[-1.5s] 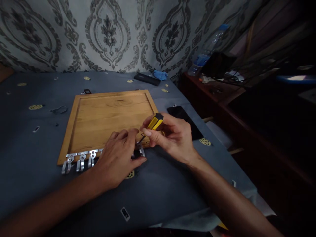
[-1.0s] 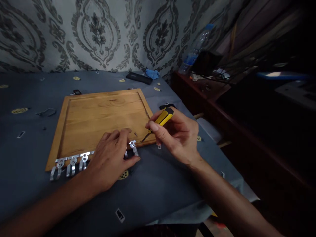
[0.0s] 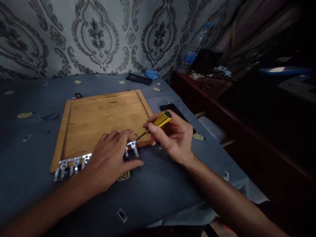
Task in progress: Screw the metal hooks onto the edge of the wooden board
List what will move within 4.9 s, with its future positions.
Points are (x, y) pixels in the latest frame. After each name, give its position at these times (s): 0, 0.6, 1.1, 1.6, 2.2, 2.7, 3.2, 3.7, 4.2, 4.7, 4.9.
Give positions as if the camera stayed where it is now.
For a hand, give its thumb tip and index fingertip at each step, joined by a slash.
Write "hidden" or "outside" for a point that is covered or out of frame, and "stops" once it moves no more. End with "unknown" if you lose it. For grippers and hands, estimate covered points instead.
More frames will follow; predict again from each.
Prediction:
yellow and black screwdriver: (157, 123) (156, 112) (155, 113) (156, 115) (159, 113) (163, 146) (162, 146) (157, 145) (156, 144) (156, 143) (160, 141)
silver metal hook: (50, 116) (50, 116) (50, 116) (62, 117) (82, 118) (142, 138) (147, 143) (144, 144) stops
left hand: (137, 156)/(132, 136) (100, 126)/(104, 125) (46, 116)/(41, 110) unknown
right hand: (148, 124)/(150, 124) (153, 111)/(151, 115) (151, 112)/(149, 117) (152, 114)/(149, 116) (157, 109)/(153, 114) (146, 148)/(146, 145) (145, 150)/(151, 152) (142, 149)/(150, 153) (142, 150)/(148, 152) (142, 149)/(149, 152) (146, 142)/(152, 150)

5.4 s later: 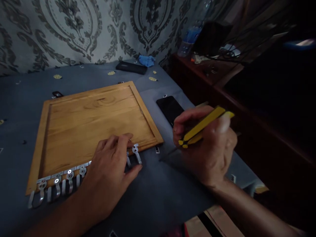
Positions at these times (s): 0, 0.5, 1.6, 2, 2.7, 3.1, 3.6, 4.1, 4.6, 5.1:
yellow and black screwdriver: (198, 130) (180, 139) (172, 141) (173, 142) (173, 142) (173, 143) (174, 144) (174, 144) (174, 143) (176, 145)
left hand: (134, 161)/(135, 140) (135, 160)/(135, 140) (136, 160)/(135, 140) (126, 134)/(131, 136) unknown
right hand: (216, 112)/(175, 123) (182, 141)/(164, 136) (167, 144)/(158, 139) (170, 146)/(159, 144) (170, 145)/(161, 145) (171, 145)/(161, 145) (167, 146)/(161, 144) (169, 146)/(161, 144) (170, 147)/(162, 146) (171, 148)/(163, 148)

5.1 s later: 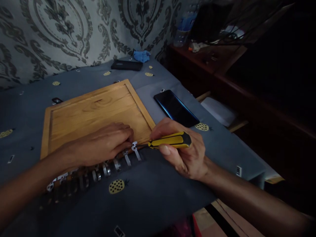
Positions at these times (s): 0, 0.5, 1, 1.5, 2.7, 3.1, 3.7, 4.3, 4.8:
yellow and black screwdriver: (166, 141) (166, 141) (165, 142) (165, 144) (141, 129) (142, 127) (138, 133) (139, 132) (146, 130)
left hand: (133, 142)/(131, 148) (136, 142)/(135, 146) (134, 156)/(133, 143) (137, 159)/(132, 136) (116, 168)/(117, 154) unknown
right hand: (160, 145)/(154, 145) (160, 147)/(153, 145) (160, 146)/(152, 145) (157, 147)/(152, 146) (130, 127)/(139, 138) (133, 123)/(143, 134) (123, 125)/(140, 136) (125, 128)/(142, 134) (141, 125)/(143, 134)

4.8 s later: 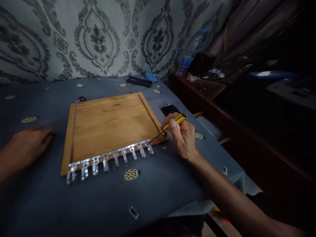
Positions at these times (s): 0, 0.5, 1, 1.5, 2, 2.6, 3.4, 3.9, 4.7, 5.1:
yellow and black screwdriver: (169, 125) (174, 124) (178, 123) (179, 124) (179, 125) stops
small dark screw: (53, 134) (53, 134) (53, 134) (53, 134) (53, 134) (53, 134) (53, 134) (142, 156) hidden hidden
right hand: (170, 119)/(163, 130) (173, 121)/(166, 129) (175, 122)/(173, 130) (171, 122)/(174, 131) (171, 123)/(175, 131) (171, 124)/(175, 133) (172, 124)/(174, 134) (173, 123)/(174, 133) (174, 124)/(172, 133) (172, 124)/(173, 134)

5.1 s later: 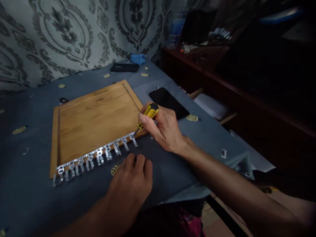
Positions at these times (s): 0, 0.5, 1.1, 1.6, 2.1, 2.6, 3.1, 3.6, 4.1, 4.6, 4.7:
left hand: (136, 171)/(144, 168) (130, 175)/(143, 172) (130, 171)/(139, 177) (140, 184)/(142, 183) (130, 173)/(138, 179) (127, 134)/(131, 130) unknown
right hand: (138, 115)/(146, 125) (137, 114)/(140, 123) (138, 114)/(145, 126) (138, 115)/(144, 124) (139, 114)/(140, 122) (138, 116)/(142, 121) (140, 115)/(143, 120) (142, 114)/(143, 120) (139, 115)/(143, 121) stops

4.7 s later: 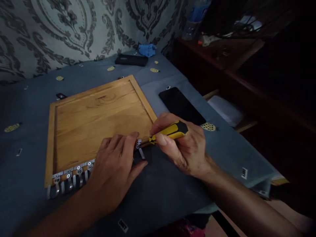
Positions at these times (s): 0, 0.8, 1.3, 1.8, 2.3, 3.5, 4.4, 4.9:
yellow and black screwdriver: (165, 133) (177, 133) (173, 138) (169, 144) (173, 140) (166, 136) (164, 141) (160, 139)
right hand: (153, 133)/(155, 139) (169, 136)/(163, 138) unknown

